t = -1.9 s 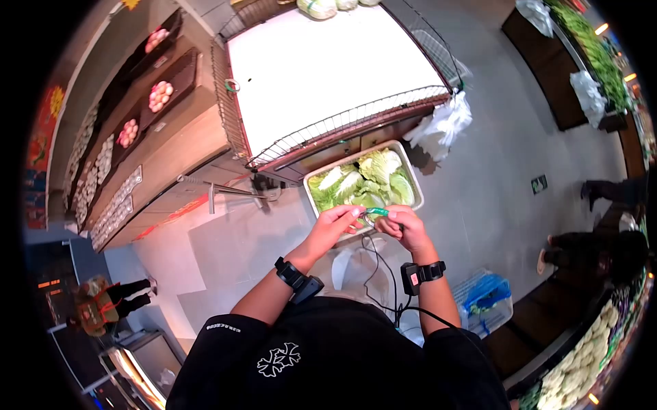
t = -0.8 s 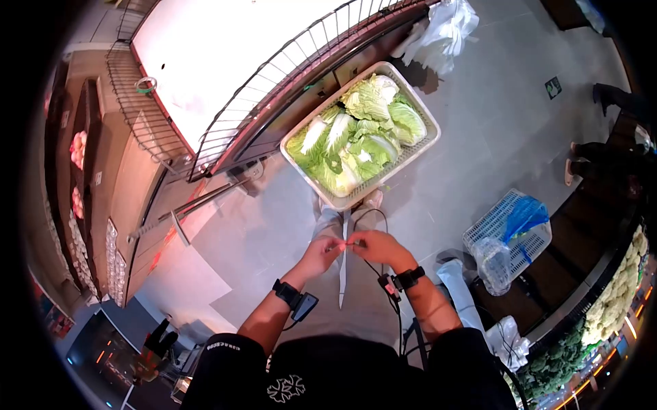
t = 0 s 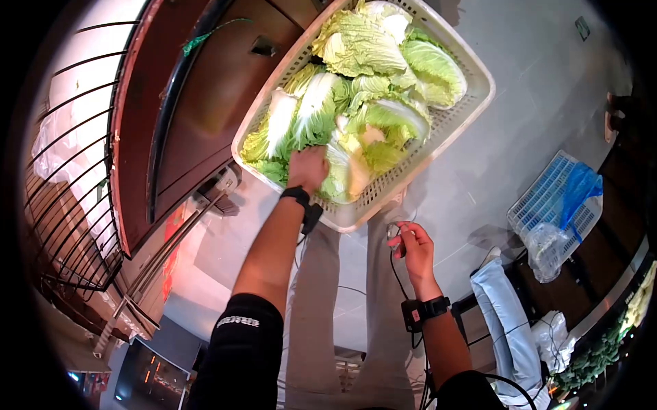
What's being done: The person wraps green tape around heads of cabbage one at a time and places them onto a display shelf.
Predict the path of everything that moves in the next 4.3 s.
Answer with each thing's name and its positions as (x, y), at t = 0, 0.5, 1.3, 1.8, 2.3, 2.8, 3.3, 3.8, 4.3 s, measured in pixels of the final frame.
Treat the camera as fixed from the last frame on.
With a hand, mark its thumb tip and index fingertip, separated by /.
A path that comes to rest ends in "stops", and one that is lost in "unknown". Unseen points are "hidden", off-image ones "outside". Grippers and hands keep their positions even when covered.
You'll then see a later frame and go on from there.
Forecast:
roll of green tape: (395, 236) (384, 211) (463, 98) (368, 112) (463, 99) (459, 85) (463, 74) (455, 69) (480, 102)
head of napa cabbage: (433, 72) (433, 72) (433, 72) (433, 72) (430, 75) (429, 70) (430, 66) (427, 63) (440, 85)
left hand: (323, 164)/(324, 150) (303, 183)/(295, 158) (321, 171)/(336, 167) (319, 97)/(336, 93) (419, 60)/(409, 64) (422, 59)/(411, 57) (399, 56)/(404, 62) (398, 56)/(415, 55) (386, 72)/(397, 68)
right hand: (405, 227)/(398, 224) (401, 194)/(392, 192) (441, 100)/(469, 80) (370, 129)/(366, 98) (452, 102)/(466, 87) (450, 92)/(467, 74) (454, 79)/(470, 65) (449, 78)/(461, 60) (468, 105)/(481, 87)

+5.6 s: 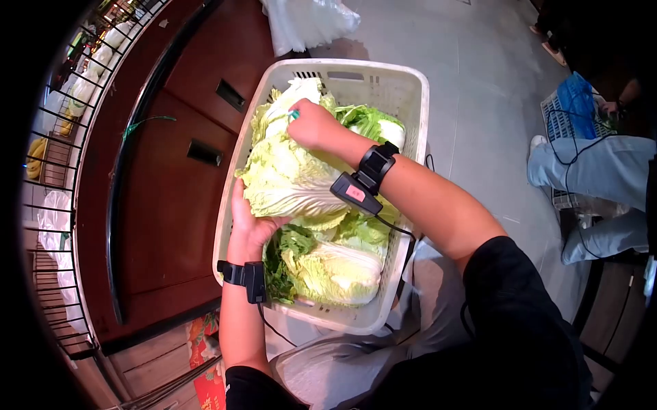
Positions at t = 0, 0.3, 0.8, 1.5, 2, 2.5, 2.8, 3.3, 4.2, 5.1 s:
roll of green tape: (295, 115) (313, 127) (338, 116) (353, 135) (321, 153) (340, 174) (361, 170) (361, 200) (336, 199) hidden
head of napa cabbage: (296, 179) (316, 187) (318, 177) (313, 182) (283, 205) (289, 207) (296, 212) (295, 218) (290, 230) (280, 237)
loose cabbage leaf: hidden hidden hidden hidden hidden hidden hidden hidden (338, 242) (363, 199)
left hand: (239, 173)/(274, 168) (253, 166)/(247, 158) (331, 208)/(347, 176) (329, 217)/(341, 182) (269, 235)/(269, 206) (342, 241)/(340, 216) (333, 235)/(328, 218) (337, 233)/(326, 209) (306, 251)/(290, 241) (296, 254)/(281, 244)
right hand: (294, 126)/(294, 110) (307, 137)/(305, 127) (343, 109)/(328, 107) (331, 149)/(331, 152) (306, 189)/(306, 191) (329, 202)/(326, 207) (352, 212)/(344, 200) (354, 242)/(363, 233) (341, 244)/(340, 229) (347, 189)/(370, 182)

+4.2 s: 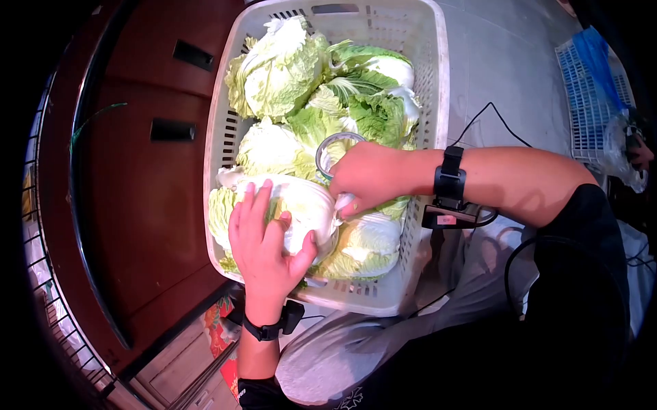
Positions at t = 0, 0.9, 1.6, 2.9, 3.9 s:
roll of green tape: (340, 156) hidden (329, 146) (316, 192) (352, 208)
head of napa cabbage: (281, 213) (274, 222) (257, 221) (260, 211) (270, 208)
loose cabbage leaf: (347, 203) (371, 151) (342, 121) stops
left hand: (309, 230)/(286, 221) (296, 237)/(275, 227) (304, 253)/(268, 193) (314, 233)/(270, 184) (305, 230)/(267, 191)
right hand: (351, 214)/(348, 193) (353, 143)/(382, 131) (312, 151)/(307, 148) (338, 219)/(295, 151) (317, 182)/(314, 201)

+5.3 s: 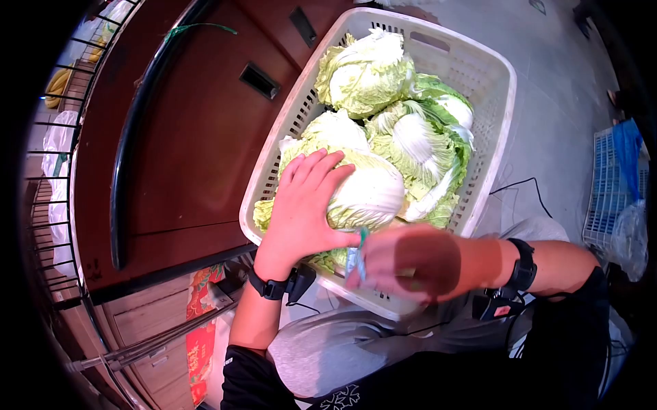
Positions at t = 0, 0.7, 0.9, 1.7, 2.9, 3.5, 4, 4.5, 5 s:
roll of green tape: (357, 256) (353, 260) (358, 245) (335, 247) (367, 238) (350, 235) (348, 242) (360, 245) (363, 248)
left hand: (353, 231)/(350, 169) (329, 218)/(347, 169) (349, 219)/(348, 168) (335, 198)/(349, 166) (354, 220)/(354, 166) (353, 231)/(354, 166) (363, 250)/(362, 167) (358, 236)/(374, 195) (351, 242)/(369, 199)
right hand: (375, 286)/(361, 281) (360, 266)/(353, 267) (368, 203)/(361, 199) (347, 267)/(338, 262) (366, 190)/(367, 182) (369, 164)/(367, 153) (362, 167)/(360, 152) (357, 155)/(359, 147) (359, 147)/(347, 167)

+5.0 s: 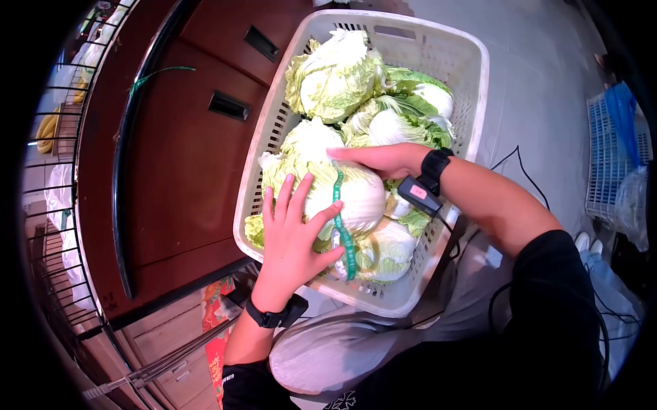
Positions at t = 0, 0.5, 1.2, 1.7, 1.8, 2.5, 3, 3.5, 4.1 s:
roll of green tape: (344, 253) (345, 251) (327, 258) (308, 262) (306, 266) (341, 249) (351, 287) (327, 267) (506, 134)
head of napa cabbage: (327, 196) (311, 194) (305, 199) (299, 205) (297, 205) (387, 95) (490, 36) (495, 30) (448, 66)
long outer cabbage leaf: hidden hidden hidden hidden hidden (325, 139) (413, 34) (411, 17) (245, 204)
left hand: (331, 249)/(339, 208) (325, 242)/(326, 210) (316, 257)/(320, 226) (292, 252)/(297, 226) (288, 255)/(292, 234) (313, 243)/(327, 230) (312, 277)/(343, 239) (296, 268)/(292, 200) (330, 243)/(301, 232)
right hand: (329, 156)/(324, 175) (315, 185)/(323, 173) (318, 173)/(321, 187) (325, 161)/(317, 186) (325, 157)/(319, 178) (407, 122)/(384, 122) (625, 173)/(615, 167) (637, 208)/(632, 201) (536, 141)/(518, 132)

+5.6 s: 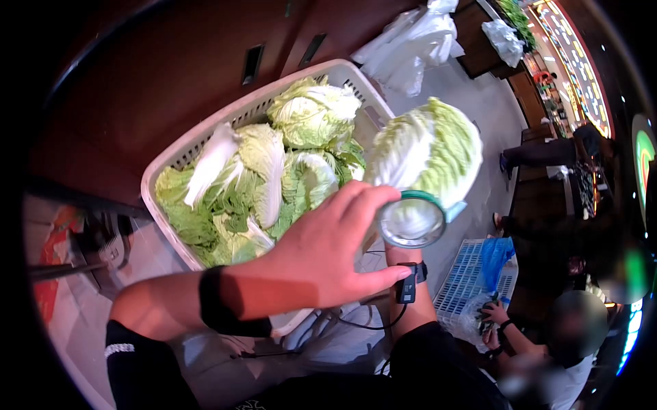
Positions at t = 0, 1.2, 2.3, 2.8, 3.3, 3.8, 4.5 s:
roll of green tape: (413, 219) (407, 271) (374, 244) (294, 196) (277, 212) (298, 201) (232, 173)
head of napa cabbage: (423, 166) (338, 163) (336, 159) (332, 166) (322, 175) (333, 172) (351, 177)
left hand: (387, 248)/(388, 199) (379, 299)/(428, 291) (373, 223)/(375, 201) (280, 186)/(281, 163) (254, 180)/(251, 164) (281, 247)/(266, 220) (250, 185)/(216, 180)
right hand: (429, 191)/(403, 168) (379, 177)/(343, 163) (373, 177)/(333, 166) (376, 173)/(336, 159) (373, 180)/(328, 163) (381, 179)/(337, 160) (380, 193)/(336, 176)

